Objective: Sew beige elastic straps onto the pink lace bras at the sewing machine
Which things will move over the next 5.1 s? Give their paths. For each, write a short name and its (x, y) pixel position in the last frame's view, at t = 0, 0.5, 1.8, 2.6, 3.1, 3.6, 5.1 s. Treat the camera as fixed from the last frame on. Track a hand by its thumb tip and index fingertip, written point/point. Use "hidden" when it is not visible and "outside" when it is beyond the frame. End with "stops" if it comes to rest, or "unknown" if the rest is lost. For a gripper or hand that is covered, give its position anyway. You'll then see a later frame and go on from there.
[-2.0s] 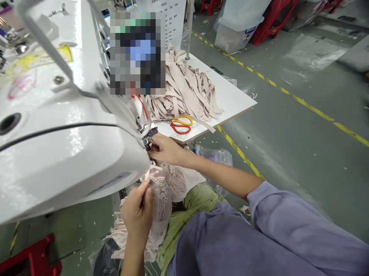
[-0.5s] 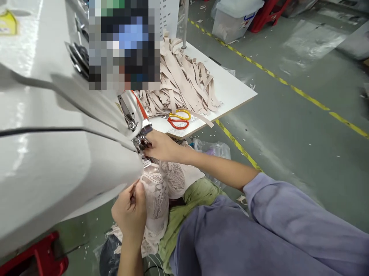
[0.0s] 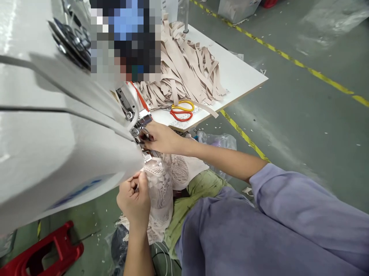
pink lace bra: (165, 180) (166, 179) hidden hidden (181, 224) (183, 241) (183, 211)

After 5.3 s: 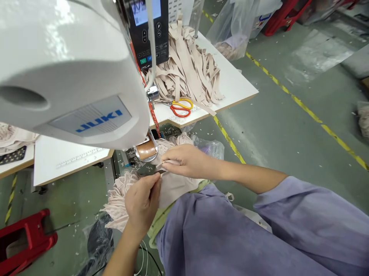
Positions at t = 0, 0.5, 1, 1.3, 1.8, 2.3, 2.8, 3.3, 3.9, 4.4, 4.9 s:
pink lace bra: (175, 186) (177, 184) (178, 181) (168, 171) (160, 170) (162, 164) (166, 157) (166, 155) (163, 154) (164, 163) (144, 198)
left hand: (156, 180)/(158, 176) (157, 175)/(158, 168) (156, 167)/(156, 167) (137, 164)/(142, 155) (134, 163)/(142, 152) (138, 163)/(145, 152) (142, 159)/(145, 151) (143, 157)/(145, 151) (142, 159)/(142, 154) (152, 172)/(152, 172) (127, 186)/(127, 190)
right hand: (164, 164)/(164, 168) (166, 171)/(162, 173) (165, 165)/(161, 165) (149, 148)/(156, 153) (151, 151)/(145, 149) (158, 153)/(153, 137) (154, 138)/(143, 136) (154, 137)/(142, 133) (154, 139)/(145, 131) (164, 167)/(170, 170) (137, 176)/(139, 175)

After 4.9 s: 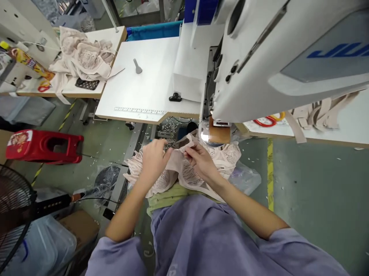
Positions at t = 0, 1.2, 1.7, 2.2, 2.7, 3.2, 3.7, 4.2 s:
pink lace bra: (183, 170) (215, 170) (227, 165) (224, 174) (219, 171) (214, 170) (220, 168) (219, 168)
red and yellow scissors: (267, 120) (267, 120) (262, 109) (230, 172) (232, 177) (220, 170) (256, 140) (276, 102)
left hand: (175, 152)/(171, 155) (208, 149)/(203, 156) (213, 150)/(204, 156) (215, 151)/(213, 158) (206, 148)/(202, 160) (204, 148)/(200, 159) (195, 146)/(193, 142) (212, 153)/(207, 157)
right hand: (185, 149)/(185, 149) (213, 153)/(207, 151) (279, 107)/(275, 104) (233, 180)/(232, 164) (233, 181)/(231, 165) (221, 174)/(218, 161) (260, 138)/(258, 130) (228, 180)/(216, 159)

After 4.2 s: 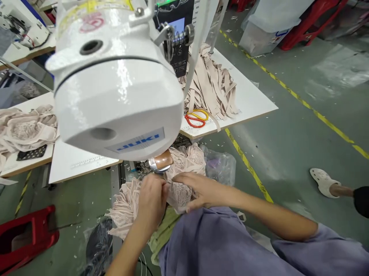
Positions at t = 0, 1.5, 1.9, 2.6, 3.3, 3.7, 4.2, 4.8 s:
pink lace bra: (180, 192) (175, 169) (173, 171) (180, 166) (183, 173) (185, 161) stops
pink lace bra: hidden hidden hidden hidden (222, 228) (203, 210) (202, 218) (194, 215)
beige elastic strap: hidden hidden hidden hidden hidden (200, 79) (190, 170) (181, 188)
left hand: (166, 184)/(165, 187) (156, 166)/(156, 161) (150, 168)/(153, 165) (153, 165)/(155, 161) (221, 218)/(205, 223) (184, 184)/(182, 194) (192, 194)/(183, 181) (186, 193)/(180, 205)
right hand: (186, 204)/(176, 183) (159, 138)/(159, 138) (160, 140)/(157, 140) (202, 159)/(200, 159) (210, 161)/(208, 165) (196, 78)/(198, 81) (192, 162)/(191, 170) (182, 179)/(180, 184)

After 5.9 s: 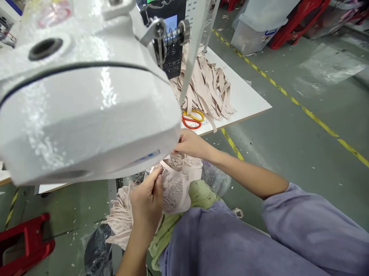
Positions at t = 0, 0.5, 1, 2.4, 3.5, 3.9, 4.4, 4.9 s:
pink lace bra: (176, 184) (179, 188) (180, 185) (177, 178) (183, 173) (184, 172) (174, 172) (175, 175)
beige elastic strap: (165, 165) (166, 168) hidden (158, 163) hidden hidden hidden (158, 155)
left hand: (158, 178)/(160, 168) (163, 181)/(165, 169) (162, 172)/(165, 166) (158, 176)/(160, 169) (172, 177)/(165, 161) (172, 175)/(166, 159) (154, 173)/(139, 162) (163, 172)/(144, 161)
right hand: (164, 146)/(168, 149) (155, 146)/(161, 147) (156, 145)/(163, 146) (155, 144)/(157, 142) (158, 142)/(159, 142) (158, 141)/(158, 140) (169, 143)/(170, 143) (175, 166)/(172, 155)

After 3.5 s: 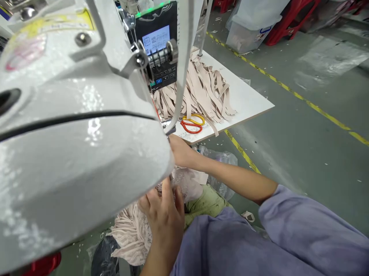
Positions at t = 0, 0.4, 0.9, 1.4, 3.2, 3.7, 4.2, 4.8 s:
pink lace bra: (186, 184) (187, 183) (177, 183) (177, 186) (176, 199) (179, 208) (176, 195) (176, 224)
beige elastic strap: hidden hidden hidden (159, 166) (113, 224) (171, 209) (177, 213) (184, 217)
left hand: (174, 188)/(167, 172) (175, 187)/(167, 170) (156, 185)/(140, 173) (165, 184)/(145, 172) (83, 210)/(88, 218) (176, 214)/(175, 228) (183, 204)/(190, 196) (187, 220)/(188, 225)
right hand: (158, 152)/(158, 152) (158, 150)/(158, 150) (170, 153)/(171, 152) (177, 177)/(174, 164) (215, 172)/(221, 162) (174, 215)/(172, 210) (179, 190)/(180, 190) (187, 228)/(179, 213)

